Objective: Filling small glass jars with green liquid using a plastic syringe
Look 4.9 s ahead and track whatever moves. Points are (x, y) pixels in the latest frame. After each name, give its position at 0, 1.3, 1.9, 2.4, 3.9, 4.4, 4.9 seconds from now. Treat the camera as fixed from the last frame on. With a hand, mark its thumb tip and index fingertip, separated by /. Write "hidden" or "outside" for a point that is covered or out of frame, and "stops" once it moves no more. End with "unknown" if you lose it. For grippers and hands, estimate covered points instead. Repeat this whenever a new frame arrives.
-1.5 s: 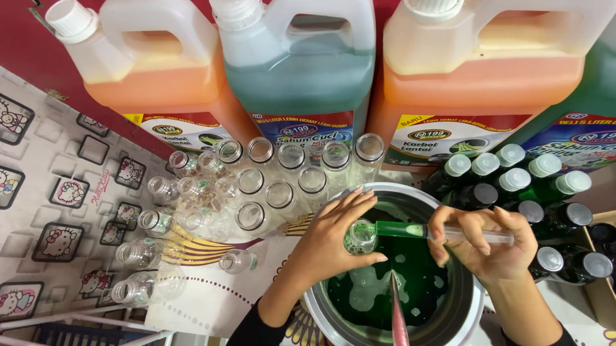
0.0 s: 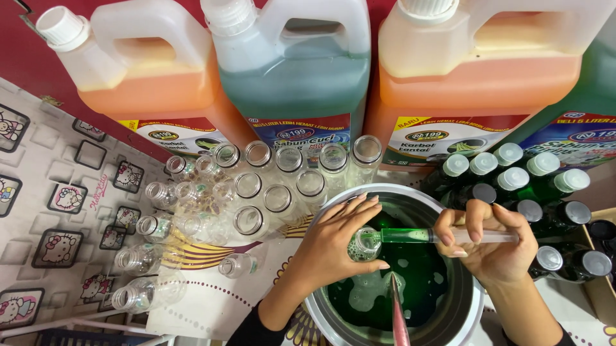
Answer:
right hand: (498, 211)/(479, 242) (492, 203)/(475, 236) (495, 214)/(476, 245) (496, 210)/(475, 244) (489, 196)/(467, 228) (491, 194)/(470, 227) (493, 197)/(474, 231)

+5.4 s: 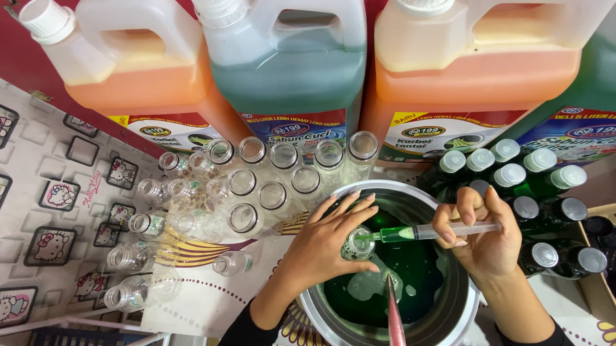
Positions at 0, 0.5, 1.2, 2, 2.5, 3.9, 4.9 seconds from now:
clear plastic syringe: (435, 232) (430, 230) (427, 235) (427, 235) (426, 235) (418, 239) (476, 214)
right hand: (491, 191)/(469, 225) (478, 196)/(428, 217) (467, 199)/(441, 246) (469, 199)/(443, 246) (468, 198)/(442, 246) (483, 232)/(442, 243) (511, 199)/(489, 200)

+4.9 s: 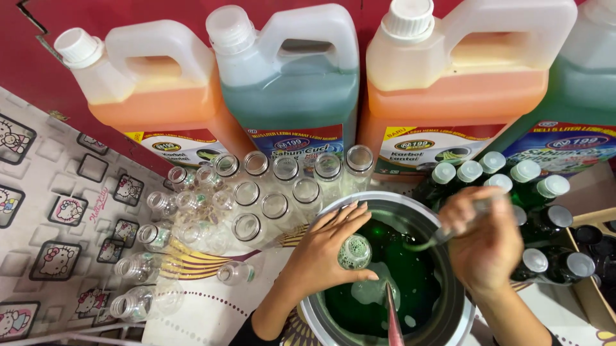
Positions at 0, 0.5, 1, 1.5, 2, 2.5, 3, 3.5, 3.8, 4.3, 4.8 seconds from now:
clear plastic syringe: (464, 218) (452, 227) (453, 230) (450, 222) (455, 224) (451, 221) (439, 203) (495, 200) (484, 201) (459, 209) (436, 221)
left hand: (377, 278)/(370, 213) (377, 277)/(369, 213) (379, 282)/(383, 232) (382, 284)/(379, 218) (384, 285)/(382, 231) (381, 278)/(374, 225) (378, 274)/(369, 211) (376, 275)/(372, 217) (377, 274)/(372, 217) (378, 274)/(371, 214) (375, 268)/(367, 208)
right hand: (494, 203)/(475, 205) (461, 214)/(435, 209) (460, 221)/(433, 214) (447, 218)/(436, 197) (461, 216)/(440, 206) (454, 219)/(435, 219) (434, 210)/(426, 173) (509, 207)/(515, 166) (495, 213)/(498, 171) (463, 218)/(463, 194) (451, 214)/(438, 219)

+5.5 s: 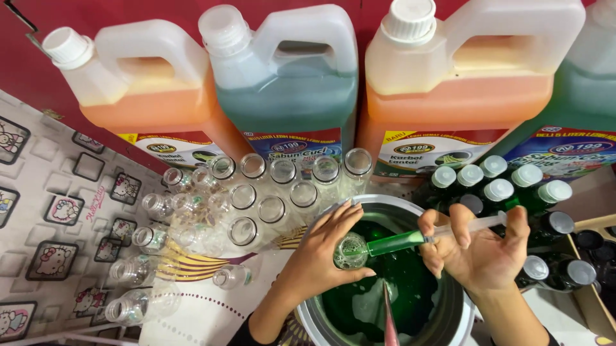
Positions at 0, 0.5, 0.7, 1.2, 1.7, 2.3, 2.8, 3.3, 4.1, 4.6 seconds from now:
clear plastic syringe: (433, 235) (435, 243) (434, 244) (434, 244) (431, 244) (430, 250) (431, 250) (428, 248) (423, 261) (424, 258)
right hand: (518, 211)/(464, 244) (499, 215)/(471, 255) (497, 216)/(472, 254) (496, 215)/(473, 253) (495, 220)/(459, 241) (471, 215)/(470, 258) (473, 213)/(464, 250) (471, 210)/(463, 247) (483, 220)/(422, 262) (476, 217)/(427, 262)

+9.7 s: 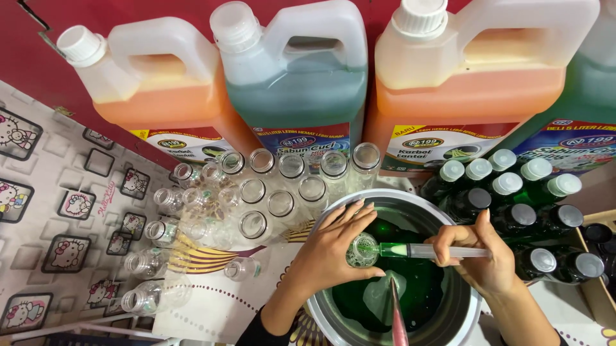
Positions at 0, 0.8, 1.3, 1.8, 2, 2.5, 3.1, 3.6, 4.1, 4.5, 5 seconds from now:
left hand: (384, 275)/(376, 212) (383, 273)/(374, 211) (382, 272)/(374, 212) (383, 276)/(382, 219) (384, 278)/(385, 223) (385, 279)/(387, 219) (385, 278)/(382, 217) stops
right hand: (487, 210)/(441, 263) (487, 211)/(441, 260) (485, 212)/(439, 259) (486, 212)/(442, 260) (489, 212)/(444, 261) (473, 229)/(432, 256) (490, 210)/(445, 249) (486, 225)/(432, 263) (502, 234)/(450, 267) (513, 227)/(450, 272) (487, 213)/(452, 265)

